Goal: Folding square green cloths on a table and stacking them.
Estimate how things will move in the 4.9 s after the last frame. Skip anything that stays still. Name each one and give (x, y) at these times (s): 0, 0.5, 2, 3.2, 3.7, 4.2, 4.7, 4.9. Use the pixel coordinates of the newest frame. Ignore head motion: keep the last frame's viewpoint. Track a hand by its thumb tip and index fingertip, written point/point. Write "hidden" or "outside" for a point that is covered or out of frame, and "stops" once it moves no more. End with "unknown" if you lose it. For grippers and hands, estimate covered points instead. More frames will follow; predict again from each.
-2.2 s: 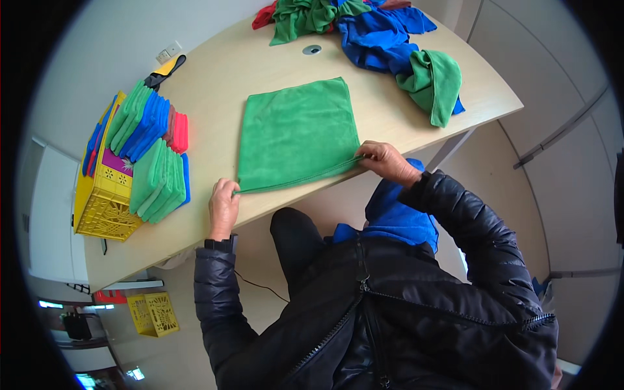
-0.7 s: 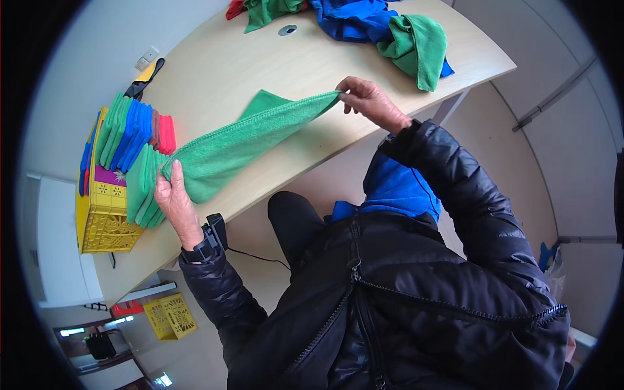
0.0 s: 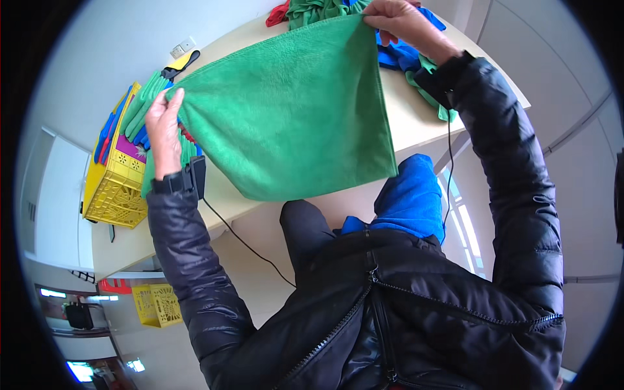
square green cloth: (297, 115) (290, 79) (315, 151) (314, 150) (314, 150) (311, 158) (307, 138) (308, 136)
left hand: (178, 89)/(176, 84) (211, 125)/(209, 116) (275, 143)/(271, 129) (259, 215)/(247, 191) (261, 209)/(268, 192) (249, 212)/(254, 197) (251, 147)/(251, 154) (251, 155)/(250, 161)
right hand: (365, 18)/(365, 22) (378, 61)/(375, 56) (326, 118)/(326, 102) (399, 151)/(393, 124) (382, 159)/(362, 140) (380, 156)/(368, 144) (349, 110)/(353, 119) (356, 113)/(361, 117)

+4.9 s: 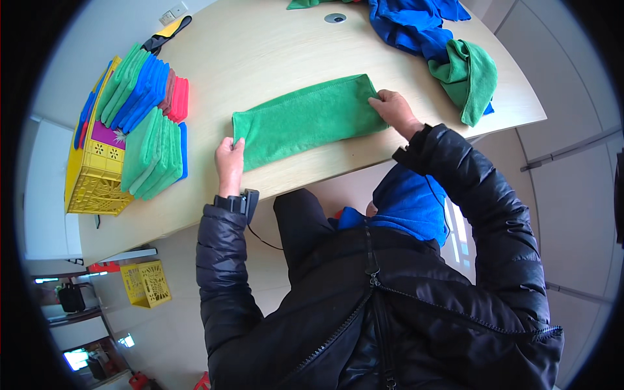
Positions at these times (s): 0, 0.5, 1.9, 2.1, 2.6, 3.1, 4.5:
square green cloth: (308, 119) (305, 135) (310, 143) stops
left hand: (242, 139)/(240, 146) (237, 162)/(233, 170) (244, 170)/(228, 159) (297, 155)/(291, 132) (274, 172)/(263, 153) (316, 186)/(319, 167) (271, 154)/(252, 138)
right hand: (366, 99)/(371, 103) (372, 104)/(378, 109) (369, 119)/(369, 109) (303, 158)/(302, 138) (373, 140)/(375, 116) (354, 155)/(350, 133) (325, 149)/(323, 122)

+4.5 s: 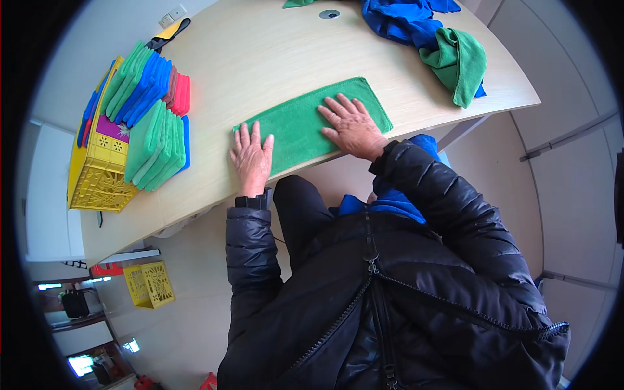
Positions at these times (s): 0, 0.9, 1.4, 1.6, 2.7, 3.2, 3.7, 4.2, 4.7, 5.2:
square green cloth: (308, 125) (308, 125) (305, 128) (293, 133) (323, 112) (312, 116) stops
left hand: (271, 140)/(253, 124) (264, 173)/(256, 160) (250, 148)/(247, 141) (233, 153)/(237, 144) (337, 92)/(326, 100) (306, 127)/(297, 110) (317, 138)/(297, 111) (309, 124)/(287, 103) (317, 150)/(303, 128) (304, 149)/(300, 122)
right hand: (323, 132)/(321, 107) (379, 146)/(373, 117) (304, 127)/(305, 102) (291, 132)/(293, 106) (320, 184)/(312, 156) (324, 186)/(311, 157) (311, 125)/(313, 99) (313, 116)/(314, 91) stops

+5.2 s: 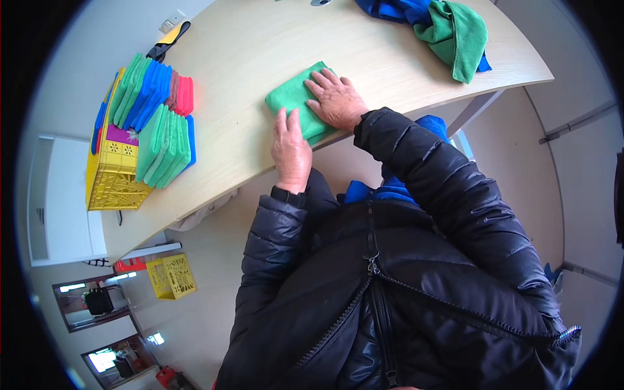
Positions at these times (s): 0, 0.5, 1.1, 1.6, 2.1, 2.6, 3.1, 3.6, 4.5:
left hand: (299, 137)/(293, 111) (296, 144)/(297, 123) (278, 153)/(276, 130) (309, 144)/(300, 121) (306, 145)/(304, 127) (293, 148)/(293, 133) (307, 145)/(304, 135) (299, 146)/(295, 141) (306, 144)/(301, 131)

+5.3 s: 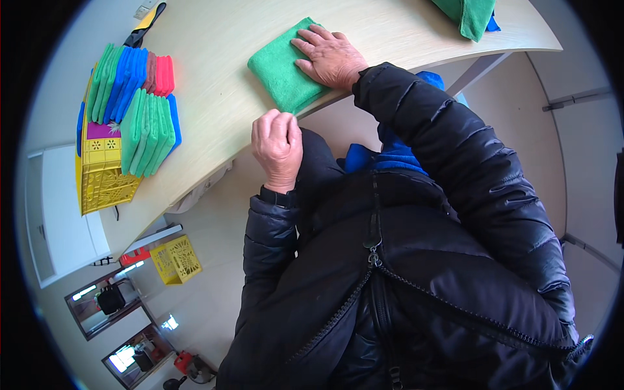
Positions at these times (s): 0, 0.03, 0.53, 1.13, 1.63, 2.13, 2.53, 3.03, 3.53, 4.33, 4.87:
left hand: (293, 121)/(288, 114) (295, 122)/(291, 114) (315, 114)/(304, 99) (301, 118)/(294, 108) (297, 114)/(291, 103) (295, 112)/(294, 103) (276, 93)/(270, 82) (288, 78)/(272, 58) (292, 73)/(274, 56) (298, 93)/(280, 74) (277, 113)/(271, 103)

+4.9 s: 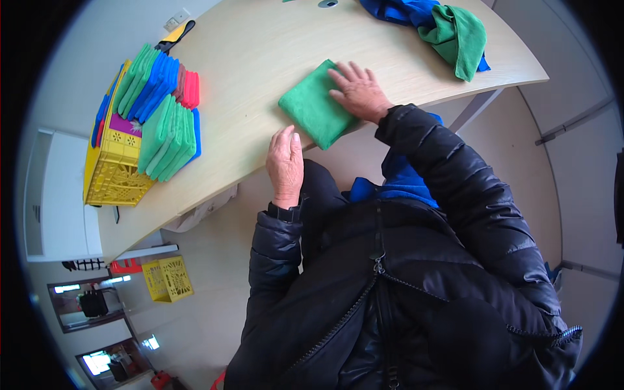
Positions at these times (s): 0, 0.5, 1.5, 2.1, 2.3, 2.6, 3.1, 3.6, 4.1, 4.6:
square green cloth: (321, 103) (284, 166) (161, 136) (152, 130) stops
blue cloth: (403, 183) (403, 183) (403, 183) (403, 183) (397, 168) (408, 177) (396, 199) (389, 165) (393, 112) outside
left hand: (298, 138)/(293, 129) (277, 174)/(287, 164) (150, 142)/(156, 139) (272, 175)/(273, 172) (274, 171)/(275, 169) (287, 184)/(289, 183) (289, 194)/(292, 193) (387, 195)/(386, 172) (398, 180)/(405, 172) (451, 91)/(469, 89)
right hand: (330, 99)/(326, 76) (300, 151)/(287, 128) (348, 107)/(346, 91) (444, 226)/(456, 198) (434, 211)/(452, 187) (439, 203)/(455, 189) (472, 175)/(469, 177) (414, 145)/(412, 145) (431, 130)/(421, 129) (545, 87)/(527, 83)

